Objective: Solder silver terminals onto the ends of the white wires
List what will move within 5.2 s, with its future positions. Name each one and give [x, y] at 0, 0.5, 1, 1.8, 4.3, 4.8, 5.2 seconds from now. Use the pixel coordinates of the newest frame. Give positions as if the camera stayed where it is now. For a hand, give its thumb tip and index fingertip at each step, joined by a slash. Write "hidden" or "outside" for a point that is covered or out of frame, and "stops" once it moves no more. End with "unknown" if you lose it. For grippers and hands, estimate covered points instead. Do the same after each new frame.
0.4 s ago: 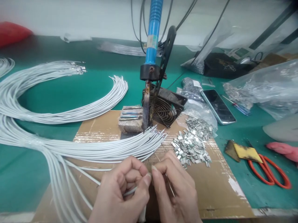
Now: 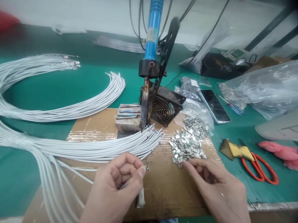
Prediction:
white wire: [124, 185] [125, 183] [127, 183] [131, 176] [121, 145] stops
thin solder wire: [223, 198] [199, 200] [200, 187] [194, 184] hidden hidden hidden
small silver terminal: hidden [167, 170] [166, 167] [155, 167] [143, 134] stops
small clamp tool with white taped handle: [141, 196] [145, 177] [152, 177] [155, 173] hidden hidden hidden
left hand: [153, 169]/[142, 175] [152, 168]/[144, 174] [151, 172]/[145, 177] [151, 170]/[147, 176] [139, 134]/[137, 139] [140, 130]/[138, 136] [139, 130]/[138, 136]
right hand: [185, 162]/[191, 166] [171, 170]/[172, 174] [167, 165]/[164, 167] [156, 164]/[157, 169] unknown

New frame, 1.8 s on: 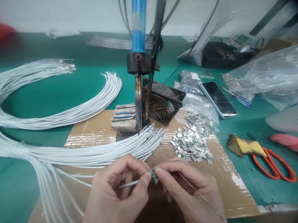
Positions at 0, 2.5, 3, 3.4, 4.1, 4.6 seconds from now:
white wire: [129, 184] [118, 150] [116, 149] [116, 149] [116, 151] [116, 151]
thin solder wire: [198, 192] hidden hidden hidden [172, 160] [173, 161]
small silver terminal: [154, 173] [141, 136] stops
left hand: [150, 175]/[146, 183] [136, 136]/[135, 142] [136, 133]/[135, 139] [136, 133]/[134, 139] [134, 136]/[135, 140] [133, 137]/[134, 142]

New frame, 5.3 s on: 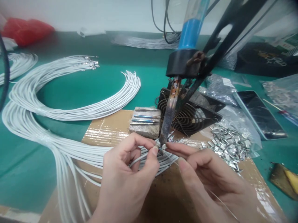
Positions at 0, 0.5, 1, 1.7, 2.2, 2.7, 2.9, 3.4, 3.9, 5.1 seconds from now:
thin solder wire: [208, 189] [207, 190] [207, 191] [207, 191] [206, 191] [206, 191] [206, 191] [204, 191] [204, 190] [201, 190]
right hand: [182, 155]/[185, 176] [178, 156]/[182, 178] [178, 159]/[181, 177] [175, 156]/[180, 178] [177, 158]/[180, 178] [176, 158]/[180, 180] [175, 158]/[179, 180] [176, 158]/[179, 179] [175, 156]/[179, 178] [173, 157]/[177, 178]

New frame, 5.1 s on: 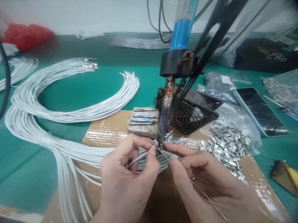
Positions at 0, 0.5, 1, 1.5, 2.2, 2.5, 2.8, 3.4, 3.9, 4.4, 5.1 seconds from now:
left hand: [150, 150]/[151, 154] [152, 150]/[153, 152] [159, 142]/[154, 142] [150, 150]/[153, 153] [149, 150]/[152, 153] [150, 149]/[152, 152] [152, 151]/[153, 154] [153, 150]/[156, 154] [150, 149]/[155, 155] [150, 151]/[155, 157] [151, 146]/[151, 154]

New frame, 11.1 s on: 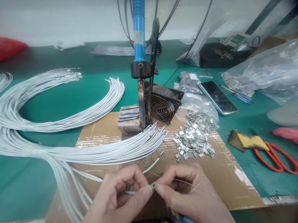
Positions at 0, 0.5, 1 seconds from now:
right hand: [153, 189]/[160, 197] [151, 178]/[155, 189] [161, 165]/[155, 165]

